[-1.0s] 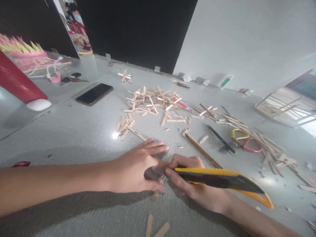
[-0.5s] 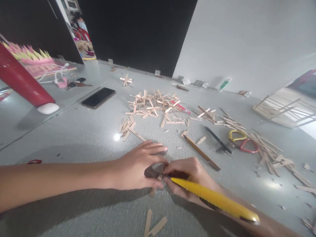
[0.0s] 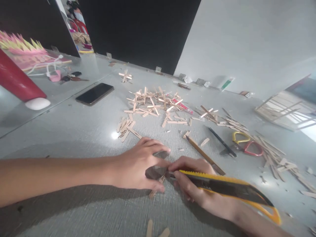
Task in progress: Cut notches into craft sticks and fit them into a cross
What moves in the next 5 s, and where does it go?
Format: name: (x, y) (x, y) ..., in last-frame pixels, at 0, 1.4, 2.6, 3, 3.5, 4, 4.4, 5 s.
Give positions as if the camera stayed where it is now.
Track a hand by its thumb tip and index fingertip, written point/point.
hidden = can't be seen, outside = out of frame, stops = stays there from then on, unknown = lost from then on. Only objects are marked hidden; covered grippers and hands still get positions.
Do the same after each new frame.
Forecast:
yellow utility knife: (225, 188) (224, 191) (227, 196) (226, 193) (216, 170) (219, 173) (222, 177) (222, 181)
left hand: (167, 195)/(173, 171) (166, 199)/(176, 173) (167, 201)/(175, 176) (167, 201)/(174, 174) (162, 187)/(171, 145) (167, 204)/(172, 163) (167, 205)/(174, 172) (166, 208)/(174, 171)
right hand: (174, 174)/(172, 179) (173, 174)/(178, 184) (170, 171)/(181, 186) (169, 171)/(181, 187) (172, 163)/(182, 183) (172, 164)/(181, 184) (171, 165)/(181, 183) (169, 170)/(182, 182)

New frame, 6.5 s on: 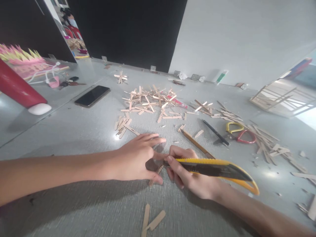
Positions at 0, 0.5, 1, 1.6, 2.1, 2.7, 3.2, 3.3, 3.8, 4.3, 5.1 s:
yellow utility knife: (213, 169) (211, 171) (211, 172) (214, 178) (214, 173) (212, 179) (211, 173) (211, 172) (210, 178) (213, 174) (211, 177)
left hand: (165, 188)/(167, 166) (165, 187)/(169, 164) (164, 184)/(171, 159) (164, 187)/(168, 165) (164, 188)/(166, 167) (162, 185)/(163, 170) (164, 189)/(164, 167) (165, 190)/(165, 167) (164, 187)/(164, 168) (165, 185)/(166, 165) (162, 183)/(167, 166)
right hand: (166, 157)/(175, 171) (163, 158)/(174, 171) (165, 160)/(174, 173) (165, 161)/(175, 173) (165, 159)/(176, 171) (164, 163)/(176, 174) (164, 158)/(176, 170) (163, 160)/(176, 171) (165, 162)/(174, 174) (165, 159)/(176, 171) (166, 162)/(176, 174)

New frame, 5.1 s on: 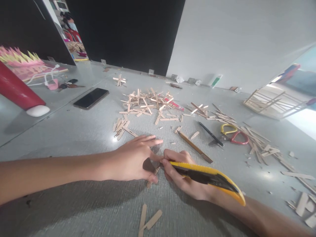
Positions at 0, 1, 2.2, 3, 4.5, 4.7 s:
yellow utility knife: (205, 176) hidden (204, 176) (204, 171) (204, 175) (212, 177)

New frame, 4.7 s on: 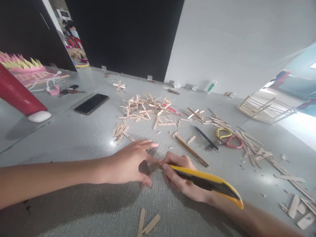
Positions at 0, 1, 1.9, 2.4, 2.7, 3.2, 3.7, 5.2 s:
yellow utility knife: (205, 181) (190, 185) (190, 187) (186, 187) (182, 189) (195, 165) stops
notched wooden craft stick: (150, 175) (151, 154) (151, 162) (151, 167) (148, 149) (150, 153) (147, 157) (155, 177)
slim brown carving knife: (191, 151) (191, 151) (191, 151) (191, 151) (191, 151) (185, 141) (163, 165) (170, 169)
left hand: (153, 189)/(162, 168) (152, 156)/(144, 172) unknown
right hand: (162, 164)/(167, 175) (161, 170)/(162, 172) (161, 172)/(163, 173) (162, 170)/(161, 173) (188, 171)/(175, 172) (199, 146)/(191, 150) (169, 177)/(160, 162) (162, 177)/(156, 183)

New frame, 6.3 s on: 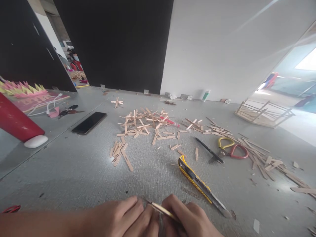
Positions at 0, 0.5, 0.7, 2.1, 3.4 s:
notched wooden craft stick: hidden (148, 169) (150, 170) (151, 159) (149, 192)
slim brown carving knife: hidden (173, 178) (168, 183) (167, 187) (163, 201)
left hand: (140, 224)/(156, 227) (145, 170)/(139, 188) (147, 166)/(149, 175) (148, 161)/(143, 174) (145, 193)/(135, 210)

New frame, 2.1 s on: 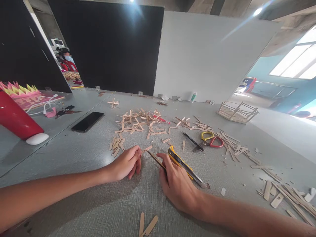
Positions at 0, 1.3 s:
notched wooden craft stick: (146, 149) (145, 174)
slim brown carving knife: (158, 162) (157, 177)
left hand: (143, 151)/(139, 161) (141, 176)/(134, 188)
right hand: (164, 168)/(156, 157) (169, 185)/(155, 174)

